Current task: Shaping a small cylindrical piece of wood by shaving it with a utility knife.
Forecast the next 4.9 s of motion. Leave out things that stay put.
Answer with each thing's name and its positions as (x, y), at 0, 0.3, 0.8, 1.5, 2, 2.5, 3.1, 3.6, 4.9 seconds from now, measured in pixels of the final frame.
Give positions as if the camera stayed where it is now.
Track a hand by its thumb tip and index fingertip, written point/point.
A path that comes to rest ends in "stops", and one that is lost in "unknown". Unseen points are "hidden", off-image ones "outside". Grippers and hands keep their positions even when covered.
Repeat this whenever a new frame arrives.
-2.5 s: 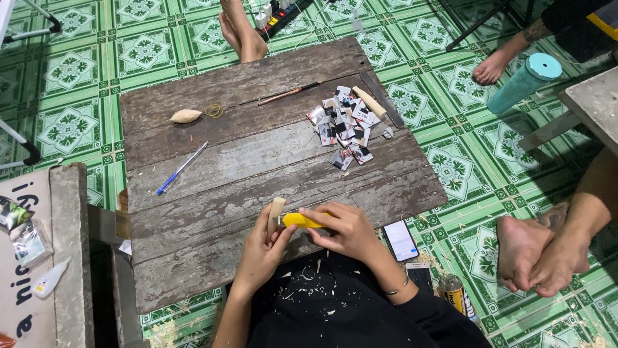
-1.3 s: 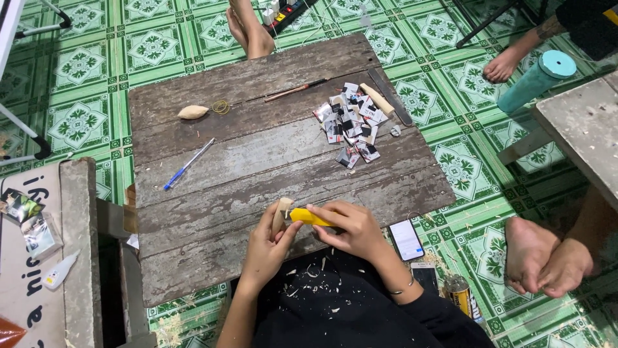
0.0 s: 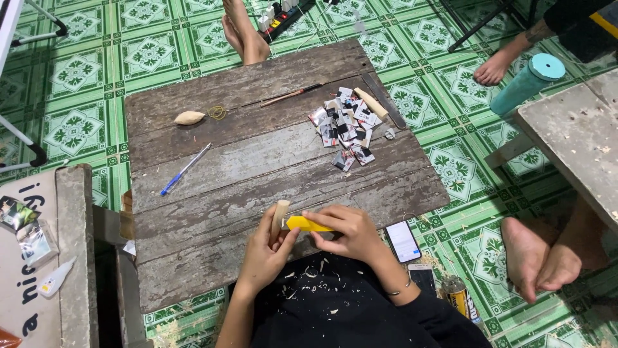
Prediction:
left hand: (297, 233)/(286, 206) (294, 232)/(287, 205) (295, 231)/(288, 205) (287, 228)/(279, 210) (289, 233)/(279, 206) (290, 230)/(277, 205) (293, 225)/(283, 199) (284, 222)/(278, 200) (286, 228)/(275, 201)
right hand: (315, 232)/(305, 213) (315, 231)/(304, 212) (314, 230)/(304, 211) (314, 228)/(307, 211) (314, 230)/(306, 213) (316, 228)/(306, 211) (314, 227)/(305, 207) (299, 225)/(294, 204) (301, 229)/(297, 208)

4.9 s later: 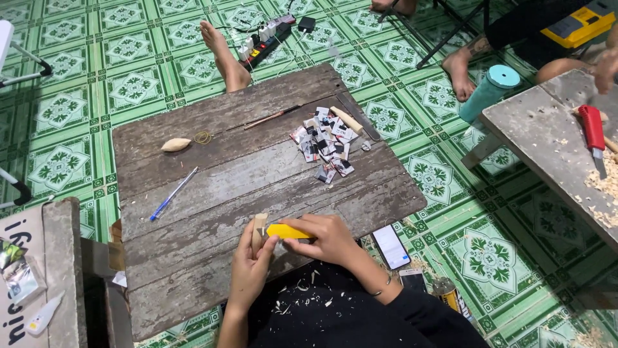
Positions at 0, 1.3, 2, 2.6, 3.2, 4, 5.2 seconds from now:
yellow utility knife: (290, 232) (299, 213) stops
tapered wooden cylinder: (258, 233) (268, 225) (256, 231) stops
small folded card packet with black tape: hidden (323, 156) (319, 157) (296, 229) (308, 284) (307, 285) (308, 302)
left hand: (274, 242)/(262, 217) (269, 238)/(274, 218) (290, 247)/(266, 210) (303, 244)/(284, 216) (315, 292)/(301, 256) (309, 294)/(298, 255) (311, 313)/(310, 266)
right hand: (289, 241)/(283, 222) (322, 167)/(312, 137) (306, 166)/(303, 140) (308, 244)/(323, 241) (323, 292)/(344, 282) (328, 299)/(348, 279) (306, 322)/(314, 292)

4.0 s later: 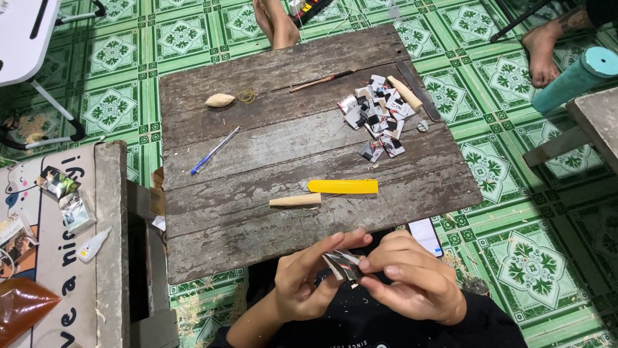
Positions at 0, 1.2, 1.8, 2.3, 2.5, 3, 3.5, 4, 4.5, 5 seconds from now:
small folded card packet with black tape: (344, 267) (344, 286) (343, 305) (345, 304) (347, 303) (346, 282) (345, 283) (346, 273) (351, 258) (357, 240)
left hand: (344, 276)/(340, 236) (345, 297)/(351, 250) (337, 315)/(358, 270) (337, 314)/(359, 270) (336, 314)/(364, 272) (326, 293)/(366, 256) (322, 294)/(366, 260) (331, 288)/(360, 247) (345, 281)/(350, 231) (349, 246)/(359, 235)
right hand: (361, 283)/(390, 270) (339, 305)/(353, 278) (338, 324)/(354, 307) (339, 326)/(358, 306) (343, 327)/(359, 302) (342, 303)/(375, 297) (338, 303)/(374, 301) (346, 293)/(372, 285) (339, 265)/(354, 247) (356, 251)/(353, 241)

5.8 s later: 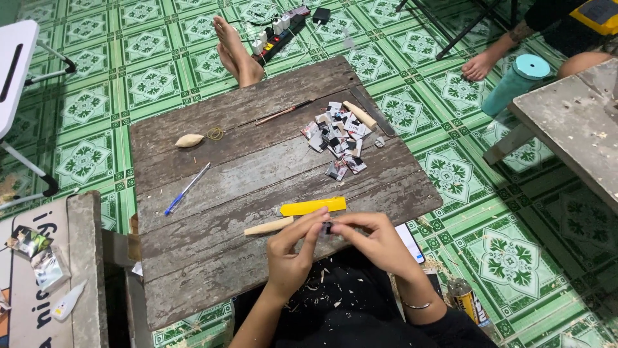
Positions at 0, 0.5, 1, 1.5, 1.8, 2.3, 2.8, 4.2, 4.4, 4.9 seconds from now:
yellow utility knife: (312, 206) (312, 206) (312, 206) (312, 206) (312, 206) (307, 207) (302, 192) (298, 217) (298, 207) (293, 211)
tapered wooden cylinder: (269, 226) (269, 226) (269, 226) (269, 226) (269, 226) (278, 223) (268, 221) (277, 216) (268, 221) (268, 215)
small folded card packet with black tape: (327, 228) (325, 228) (365, 186) hidden hidden hidden hidden hidden hidden hidden
left hand: (323, 229)/(329, 216) (318, 225)/(325, 212) (285, 232)/(276, 205) (240, 244)/(228, 224) (240, 245)/(234, 227) (272, 236)/(266, 211) (267, 236)/(261, 212) (291, 225)/(280, 203) (287, 220)/(278, 205) (273, 224)/(269, 203)
right hand: (338, 231)/(330, 223) (335, 233)/(324, 227) (372, 182)/(366, 180) (368, 123)/(368, 115) (372, 164)/(376, 166) (310, 214)/(306, 193) (311, 203)/(307, 183) (294, 221)/(292, 206) (296, 210)/(296, 195) (293, 216)/(290, 198)

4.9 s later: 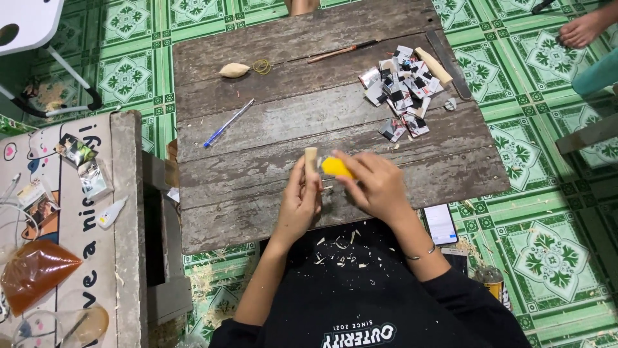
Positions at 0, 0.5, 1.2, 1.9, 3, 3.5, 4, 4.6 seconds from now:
yellow utility knife: (339, 168) (342, 178) (349, 168) (350, 164) (342, 182) (342, 178) (348, 175) (341, 185)
tapered wooden cylinder: (311, 168) (319, 172) (317, 173) (311, 178) (320, 172) (319, 174) (316, 185) (320, 174)
left hand: (314, 178)/(311, 154) (332, 186)/(319, 156) (339, 183)/(320, 152) (333, 178)/(322, 159) (338, 183)/(333, 183) (338, 182)/(329, 189) (336, 180)/(314, 204) (337, 186)/(329, 186)
right hand: (338, 174)/(338, 154) (336, 184)/(336, 168) (343, 176)/(346, 159) (343, 172)/(344, 155) (336, 188)/(339, 172) (336, 186)/(339, 169) (340, 180)/(345, 165) (337, 190)/(340, 174)

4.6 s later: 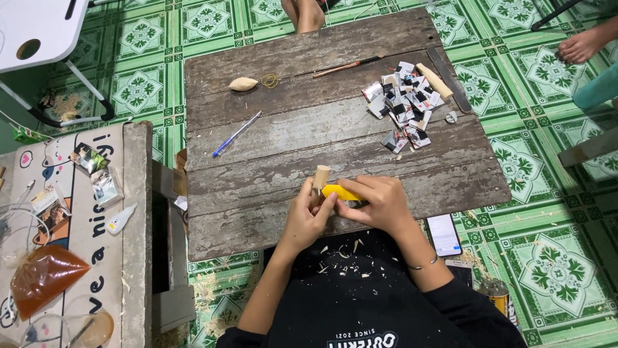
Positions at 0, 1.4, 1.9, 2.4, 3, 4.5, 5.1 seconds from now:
yellow utility knife: (342, 193) (346, 180) (344, 184) (348, 179) (343, 184) (346, 188) (344, 196)
left hand: (338, 195)/(330, 194) (340, 180)/(330, 193) (339, 186)/(332, 189) (338, 188)/(329, 176) (337, 187)/(328, 194) (342, 187)/(322, 212) (343, 196)/(326, 208)
right hand: (338, 199)/(341, 183) (342, 185)/(346, 171) (338, 190)/(341, 175) (340, 186)/(345, 168) (336, 192)/(340, 176) (340, 191)/(342, 178) (338, 201)/(342, 186)

